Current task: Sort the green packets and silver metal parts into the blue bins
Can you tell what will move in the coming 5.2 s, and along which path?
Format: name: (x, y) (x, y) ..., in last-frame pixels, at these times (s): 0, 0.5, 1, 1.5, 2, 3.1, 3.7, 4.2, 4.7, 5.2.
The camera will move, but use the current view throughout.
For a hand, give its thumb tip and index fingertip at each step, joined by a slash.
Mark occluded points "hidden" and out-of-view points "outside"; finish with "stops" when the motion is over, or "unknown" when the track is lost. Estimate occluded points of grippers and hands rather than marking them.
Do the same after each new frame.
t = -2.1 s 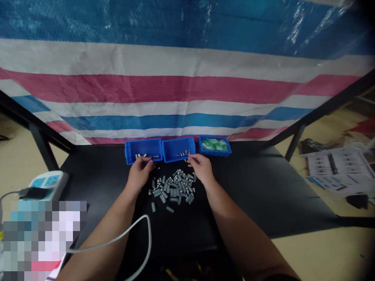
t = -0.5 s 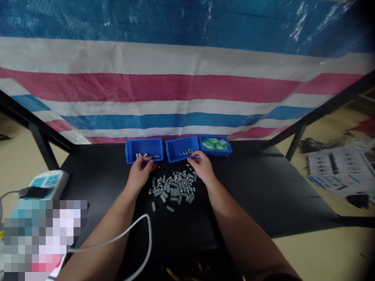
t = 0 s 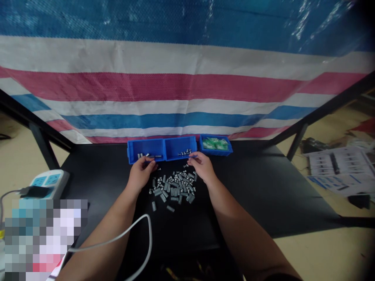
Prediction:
small silver metal part: hidden hidden hidden hidden hidden (152, 163) (144, 152) hidden hidden hidden
left hand: (157, 161)/(153, 162) (154, 161)/(147, 163) (132, 152)/(122, 150) (130, 152)/(125, 150) (155, 183)/(160, 180) (154, 167)/(152, 161) (143, 154)/(140, 152) (162, 182)/(168, 174) (163, 178)/(168, 173) (162, 180)/(165, 177)

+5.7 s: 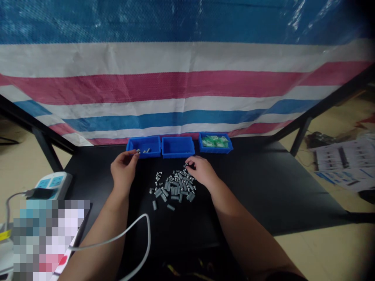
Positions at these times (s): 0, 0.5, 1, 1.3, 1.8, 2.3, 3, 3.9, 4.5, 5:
left hand: (139, 154)/(136, 151) (152, 164)/(152, 162) (166, 187)/(167, 182) (163, 185)/(164, 182) (162, 184)/(166, 183) (163, 183)/(166, 183) (165, 177)/(166, 176) (138, 154)/(138, 151) (144, 160)/(143, 158) (156, 168)/(156, 164)
right hand: (188, 167)/(185, 164) (188, 166)/(186, 164) (189, 164)/(186, 163) (188, 161)/(186, 161) (186, 159)/(186, 158) (187, 161)/(193, 140) (190, 159)/(187, 158) (184, 169)/(181, 168) (184, 167)/(183, 169) (186, 165)/(187, 166)

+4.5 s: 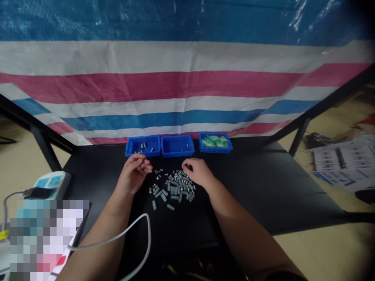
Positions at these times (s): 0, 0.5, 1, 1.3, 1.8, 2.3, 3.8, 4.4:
left hand: (144, 160)/(143, 158) (156, 167)/(156, 163) (170, 193)/(174, 192) (171, 205)/(174, 197) (168, 209)/(172, 206) (166, 201)/(169, 201) (143, 156)/(141, 153) (160, 176)/(162, 173)
right hand: (184, 166)/(183, 169) (186, 165)/(187, 165) (186, 158)/(184, 158) (189, 159)/(184, 152) (188, 158)/(183, 153) (196, 164)/(193, 163) (189, 170)/(185, 169) (185, 165)/(184, 165)

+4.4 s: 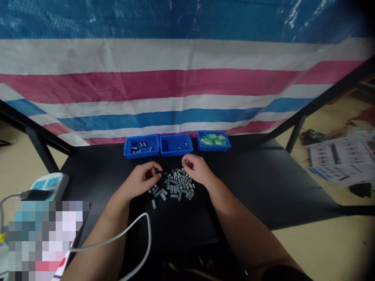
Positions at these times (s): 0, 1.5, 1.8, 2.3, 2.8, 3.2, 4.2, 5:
small silver metal part: hidden hidden hidden (159, 181) (144, 155) (136, 147) hidden hidden
left hand: (160, 176)/(161, 172) (164, 191)/(164, 188) (159, 181)/(160, 178) (159, 183)/(158, 181) (149, 157)/(147, 156) (142, 154)/(139, 147) (158, 166)/(158, 165) (155, 165)/(155, 163)
right hand: (184, 164)/(183, 164) (191, 158)/(188, 157) (187, 165)/(183, 163) (181, 171)/(177, 170) (182, 170)/(180, 170) (184, 169)/(183, 168) (183, 161)/(182, 161) (193, 153)/(186, 145)

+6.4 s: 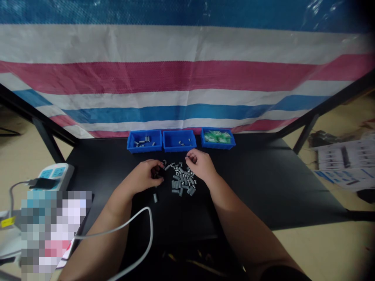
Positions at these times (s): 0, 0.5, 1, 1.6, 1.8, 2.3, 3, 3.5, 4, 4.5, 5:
small silver metal part: hidden hidden hidden hidden hidden hidden (161, 168) (149, 154) (147, 145) hidden hidden
left hand: (161, 179)/(164, 170) (160, 164)/(161, 162) (135, 143)/(134, 144) (141, 156)/(133, 161) (152, 164)/(149, 163) (158, 183)/(163, 176) (162, 174)/(165, 168) (148, 155)/(151, 149) (142, 149)/(141, 147) (143, 150)/(141, 135) (149, 156)/(150, 153)
right hand: (187, 158)/(187, 157) (187, 158)/(187, 157) (186, 158)/(186, 157) (186, 159)/(186, 157) (187, 157)/(185, 156) (188, 153)/(186, 147) (188, 153)/(184, 142) (183, 162)/(178, 160) (182, 164)/(180, 164) (182, 163)/(182, 165) (183, 161)/(183, 162)

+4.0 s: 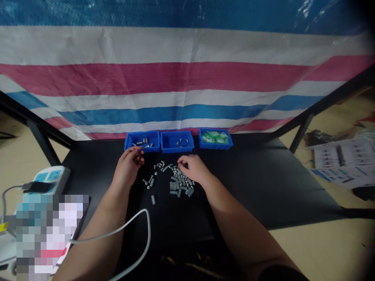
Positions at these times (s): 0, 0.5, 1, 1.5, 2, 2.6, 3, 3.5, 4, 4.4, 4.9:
small silver metal part: hidden hidden hidden hidden hidden (158, 158) (148, 152) (139, 146) hidden hidden hidden
left hand: (140, 150)/(139, 148) (141, 151)/(139, 137) (147, 158)/(148, 154) (165, 172)/(168, 167) (163, 171)/(165, 169) (157, 161)/(155, 160) (146, 150)/(145, 153) (141, 149)/(136, 149) (150, 155)/(150, 148) (173, 177)/(184, 172) (171, 173)/(177, 171)
right hand: (180, 165)/(178, 165) (180, 164)/(180, 165) (181, 162)/(181, 163) (183, 157)/(181, 157) (185, 150)/(187, 141) (192, 152)/(191, 152) (188, 163)/(183, 161) (180, 167)/(177, 167) (181, 165)/(178, 167) (184, 156)/(181, 157) (189, 151)/(186, 150)

